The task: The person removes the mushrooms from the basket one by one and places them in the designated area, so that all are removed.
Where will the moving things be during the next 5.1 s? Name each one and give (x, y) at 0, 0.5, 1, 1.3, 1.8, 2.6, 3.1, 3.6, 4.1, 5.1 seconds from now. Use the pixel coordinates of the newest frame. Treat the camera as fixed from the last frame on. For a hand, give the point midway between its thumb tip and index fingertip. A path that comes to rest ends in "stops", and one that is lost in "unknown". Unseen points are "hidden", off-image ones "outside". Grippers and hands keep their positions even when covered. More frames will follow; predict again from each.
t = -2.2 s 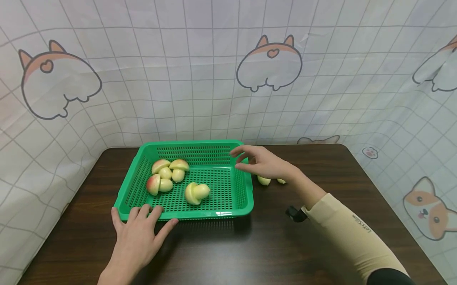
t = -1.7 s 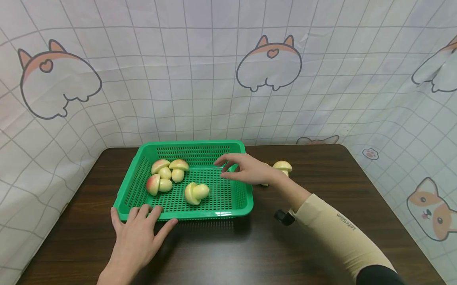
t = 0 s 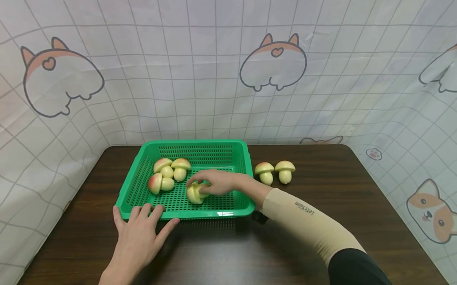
yellow toy mushroom with red-tipped cap: (198, 192) (200, 194) (204, 196) (204, 197) (204, 195) (211, 187) (213, 183) (215, 183) (217, 181) (230, 168)
right hand: (194, 187) (197, 192) (199, 197) (199, 200) (199, 196) (202, 187) (205, 183) (206, 184) (208, 182) (220, 168)

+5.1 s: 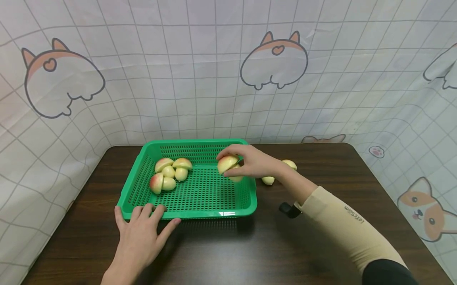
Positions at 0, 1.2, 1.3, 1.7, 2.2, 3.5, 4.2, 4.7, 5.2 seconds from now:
yellow toy mushroom with red-tipped cap: (231, 168) (265, 160) (269, 161) (287, 160) (301, 164) (310, 169) stops
right hand: (221, 168) (255, 158) (259, 158) (277, 156) (291, 157) (300, 162) (297, 164) (298, 165) (302, 164)

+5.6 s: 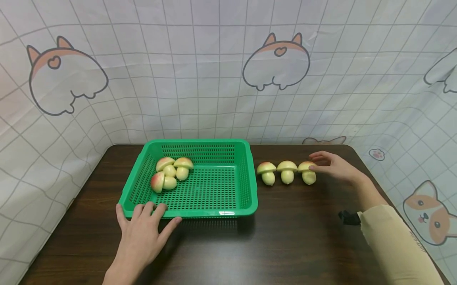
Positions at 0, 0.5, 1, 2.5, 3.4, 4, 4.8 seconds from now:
right hand: (306, 161) (301, 157) (295, 153) (240, 151) (221, 159) (203, 161) (189, 154)

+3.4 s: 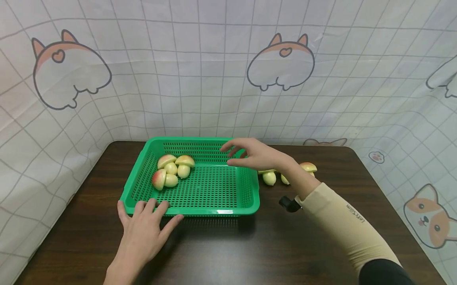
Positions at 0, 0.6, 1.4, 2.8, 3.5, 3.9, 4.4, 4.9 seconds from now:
yellow toy mushroom with red-tipped cap: (184, 165) (184, 165) (184, 165) (184, 167) (188, 174) (193, 177) (192, 174) (189, 169)
right hand: (224, 158) (206, 159) (192, 152) (182, 163) (183, 171) (186, 176) (185, 173) (182, 167)

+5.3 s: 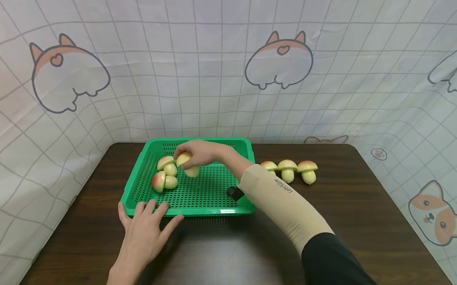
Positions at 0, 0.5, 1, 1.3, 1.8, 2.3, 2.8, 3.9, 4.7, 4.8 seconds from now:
yellow toy mushroom with red-tipped cap: (188, 164) (191, 159) (205, 152) (216, 148) (231, 148) (243, 149) (249, 153) (256, 158) (261, 162) (263, 163)
right hand: (181, 164) (183, 159) (196, 152) (206, 148) (221, 148) (233, 148) (239, 151) (246, 156) (252, 160) (254, 160)

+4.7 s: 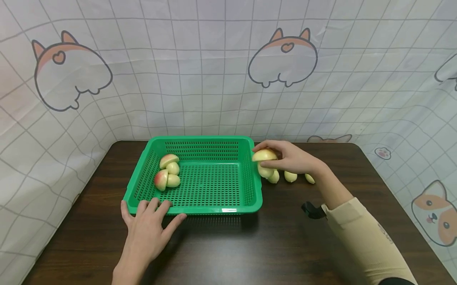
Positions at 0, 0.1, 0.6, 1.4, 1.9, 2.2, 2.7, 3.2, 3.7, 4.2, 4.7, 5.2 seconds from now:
yellow toy mushroom with red-tipped cap: (265, 162) (266, 162) (273, 170) (280, 187) (280, 192) (281, 193) (281, 194) (282, 193) (284, 193) (281, 192) stops
right hand: (256, 159) (257, 159) (264, 167) (271, 181) (270, 185) (270, 187) (271, 188) (274, 186) (278, 186) (277, 185) (279, 183) (281, 177)

